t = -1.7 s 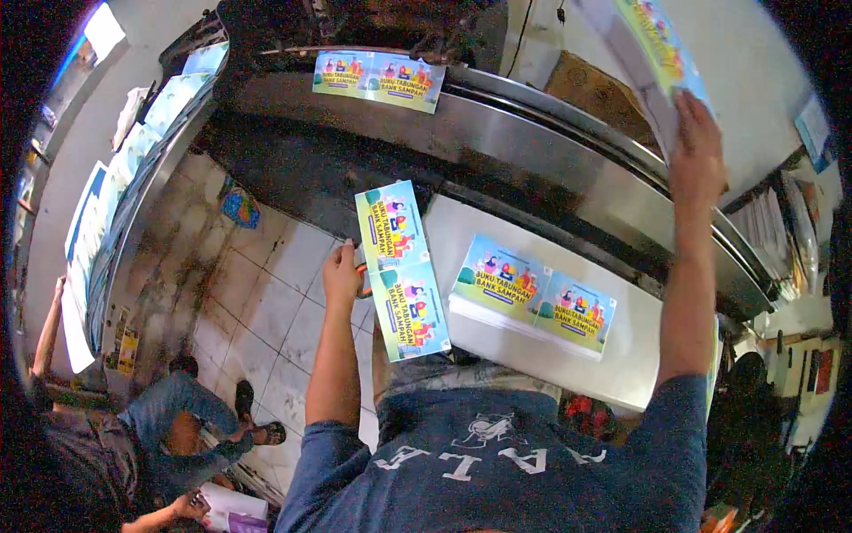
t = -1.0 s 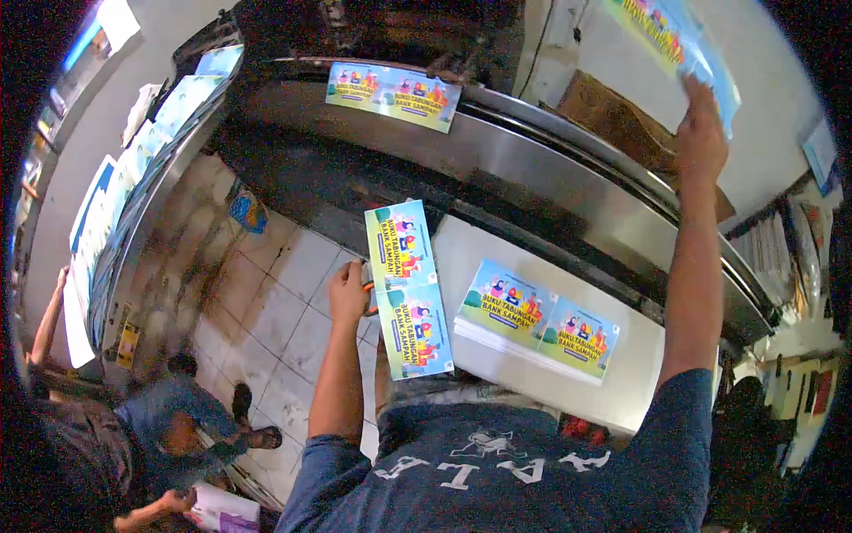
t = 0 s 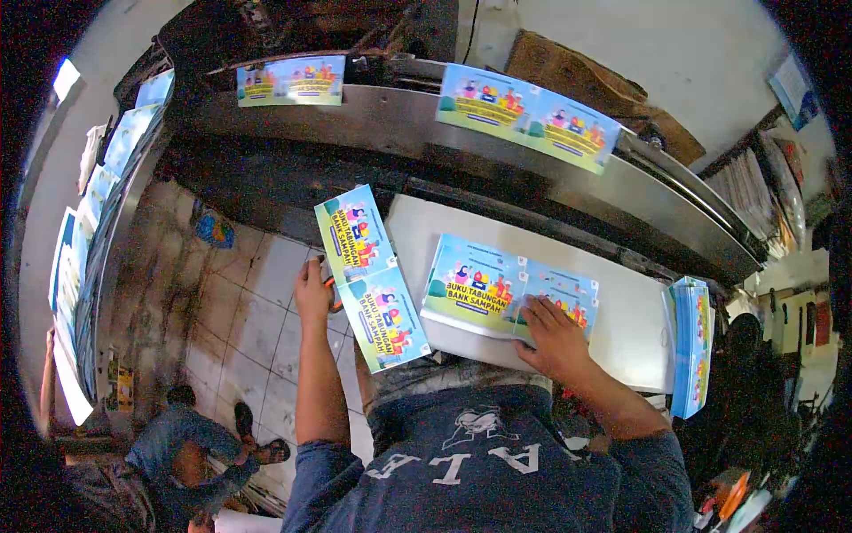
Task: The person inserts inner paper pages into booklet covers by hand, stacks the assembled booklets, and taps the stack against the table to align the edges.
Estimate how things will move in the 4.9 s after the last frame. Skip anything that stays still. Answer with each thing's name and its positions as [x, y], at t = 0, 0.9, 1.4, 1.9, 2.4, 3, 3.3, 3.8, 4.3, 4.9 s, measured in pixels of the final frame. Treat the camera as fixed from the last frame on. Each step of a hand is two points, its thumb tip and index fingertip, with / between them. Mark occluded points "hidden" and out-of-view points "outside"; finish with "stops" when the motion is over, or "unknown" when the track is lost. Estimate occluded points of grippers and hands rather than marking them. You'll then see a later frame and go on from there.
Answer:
colorful printed booklet: [513, 289] [575, 158] [320, 84] [320, 84] [320, 84] [320, 84] [320, 84] [320, 84] hidden hidden
colorful printed booklet: hidden [513, 286] [513, 286] [512, 289] [490, 279] [519, 102] [322, 83] stops
colorful printed booklet: hidden hidden hidden hidden hidden [505, 290] [505, 290] [502, 293] outside [326, 84]
right hand: [518, 345]/[529, 309] [652, 163]/[649, 150] [545, 221]/[537, 204] [533, 346]/[539, 305] [545, 323]/[539, 299] [569, 142]/[555, 118] [527, 329]/[527, 293] [531, 335]/[529, 302] [635, 53]/[622, 21] [527, 302]/[527, 268]

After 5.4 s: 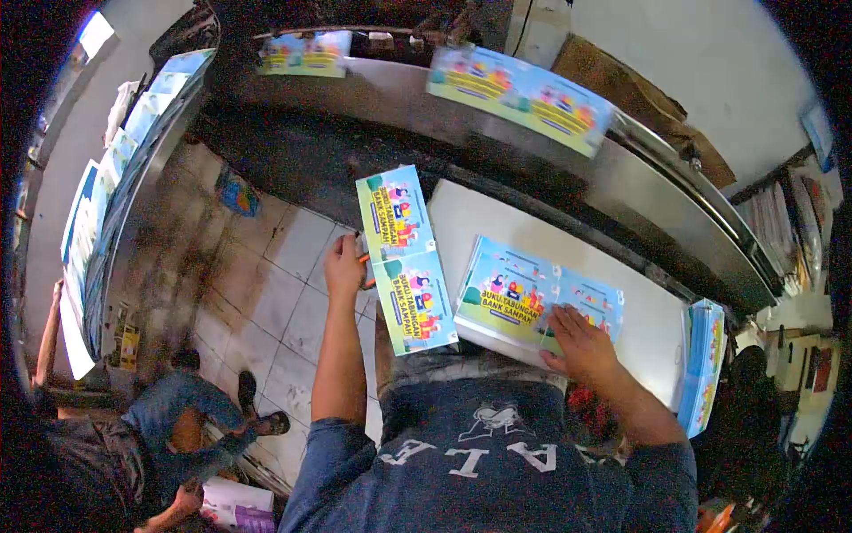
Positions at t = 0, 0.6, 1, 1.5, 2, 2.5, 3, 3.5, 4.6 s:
colorful printed booklet: [542, 298] [649, 37] [342, 57] [342, 57] [342, 57] [342, 57] [342, 57] [342, 57] hidden
colorful printed booklet: hidden [542, 293] [542, 293] [528, 311] [527, 330] [533, 337] [594, 83] [515, 96] [515, 96]
colorful printed booklet: hidden hidden hidden hidden [543, 286] [543, 286] [543, 286] [526, 331] [578, 75]
right hand: [547, 353]/[554, 315] [682, 125]/[677, 86] [598, 198]/[591, 172] [549, 371]/[555, 332] [546, 384]/[555, 345] [574, 356]/[577, 336] [628, 121]/[615, 90] [541, 377]/[545, 338] [613, 109]/[599, 81]

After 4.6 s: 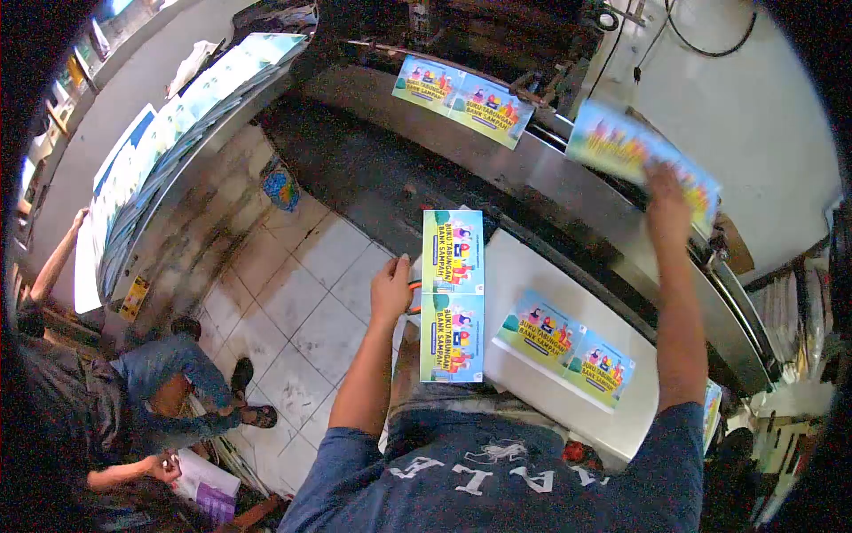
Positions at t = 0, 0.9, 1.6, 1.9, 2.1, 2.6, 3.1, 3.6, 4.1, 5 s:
colorful printed booklet: [643, 163] [458, 99] [458, 99] [458, 99] [458, 99] [458, 99] [458, 99] hidden hidden hidden
colorful printed booklet: [567, 349] [558, 386] [555, 380] [613, 312] [713, 104] [454, 100] stops
left hand: [405, 257]/[405, 263] [406, 257]/[404, 262] [407, 258]/[403, 264] [407, 257]/[406, 263] [407, 256]/[406, 261] [412, 273]/[405, 264] [381, 249]/[388, 250] [430, 240]/[418, 219] [529, 295]/[529, 268] [442, 133]/[448, 141]
right hand: [663, 196]/[657, 169] [554, 427]/[575, 394] [581, 417]/[584, 391] [686, 305]/[686, 299] [743, 170]/[746, 150] [634, 285]/[637, 264] [690, 497]/[682, 502] [677, 491]/[682, 483] [660, 495]/[675, 489] [695, 447]/[712, 438]

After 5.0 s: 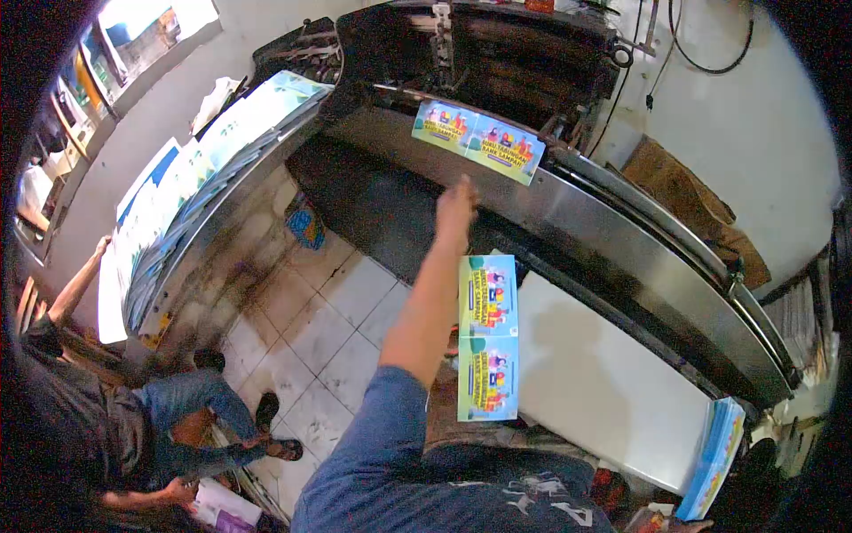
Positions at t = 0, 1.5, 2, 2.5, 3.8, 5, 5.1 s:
colorful printed booklet: [477, 140] [315, 325] [544, 373] [638, 415] [649, 442] [638, 225] [631, 226]
left hand: [473, 181]/[478, 188] [299, 331]/[295, 324] [510, 410]/[504, 383] [634, 419]/[636, 397] [680, 405]/[675, 394] [614, 197]/[605, 169] [607, 195]/[599, 168]
right hand: [718, 463]/[734, 453] [761, 470]/[775, 462] [601, 423]/[618, 350] [653, 429]/[647, 407] [667, 430]/[678, 415] [675, 508]/[683, 496] [700, 509]/[703, 506]

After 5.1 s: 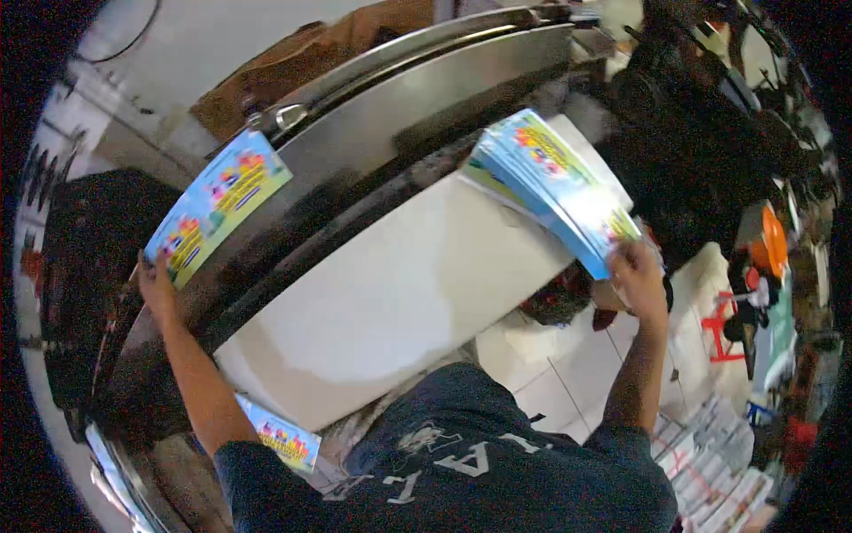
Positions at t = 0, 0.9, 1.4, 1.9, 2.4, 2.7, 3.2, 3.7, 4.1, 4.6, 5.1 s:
thick stack of blue booklets: [556, 191] [556, 196] [563, 194] [548, 221] [339, 300] [343, 301] [344, 299] [337, 301] [333, 298] [340, 300] [333, 286]
colorful printed booklet: hidden hidden hidden hidden [559, 172] [522, 179] [338, 299] [332, 302] hidden hidden hidden
colorful printed booklet: hidden hidden hidden hidden [513, 189] [513, 189] [513, 189] [549, 142] [370, 306] [371, 283] [381, 294]
left hand: [162, 256]/[144, 251] [550, 180]/[544, 182] [565, 192]/[535, 191] [537, 218]/[509, 196] [315, 285]/[312, 259] [324, 294]/[318, 261] [339, 300]/[324, 260] [337, 308]/[322, 253] [330, 297]/[321, 256] [347, 310]/[325, 251] [341, 330]/[313, 251]
right hand: [611, 261]/[614, 246] [573, 183]/[573, 169] [569, 175]/[570, 166] [581, 161]/[588, 156] [584, 186]/[588, 168] [578, 165]/[564, 152] [438, 217]/[441, 171] [588, 152]/[581, 132] [387, 275]/[369, 259] [552, 213]/[546, 199] [474, 276]/[478, 203]

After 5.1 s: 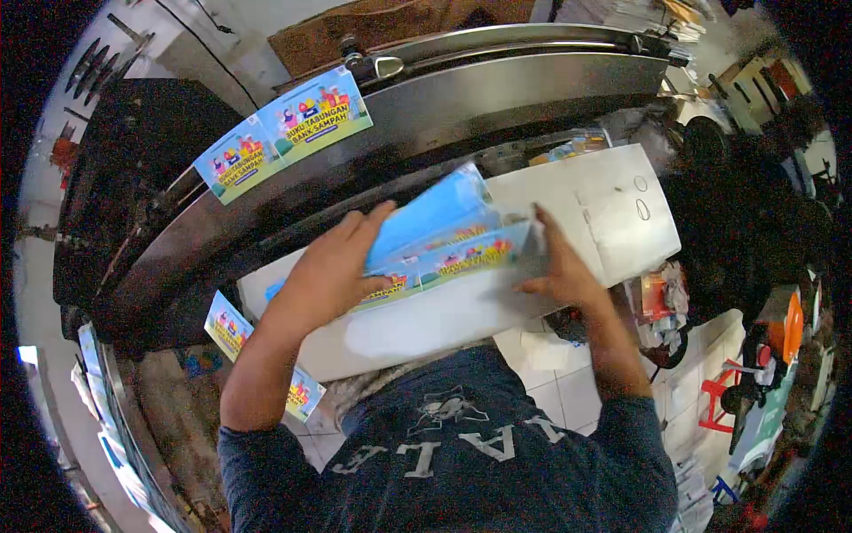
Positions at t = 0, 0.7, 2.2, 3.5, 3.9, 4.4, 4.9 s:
thick stack of blue booklets: [393, 247] [428, 199] [397, 207] [326, 290] [438, 221] [331, 290] [378, 282]
colorful printed booklet: [433, 266] [455, 227] [406, 204] hidden hidden hidden hidden
left hand: [389, 292]/[383, 207] [400, 293]/[357, 235] [353, 213]/[332, 178] [397, 334]/[328, 238] [393, 315]/[333, 250] [293, 356]/[223, 309] [331, 325]/[302, 295]
right hand: [525, 275]/[548, 206] [429, 294]/[440, 225] [420, 216]/[431, 186] [346, 433]/[209, 272] [476, 279]/[484, 229] [410, 291]/[384, 257] [470, 276]/[469, 206]

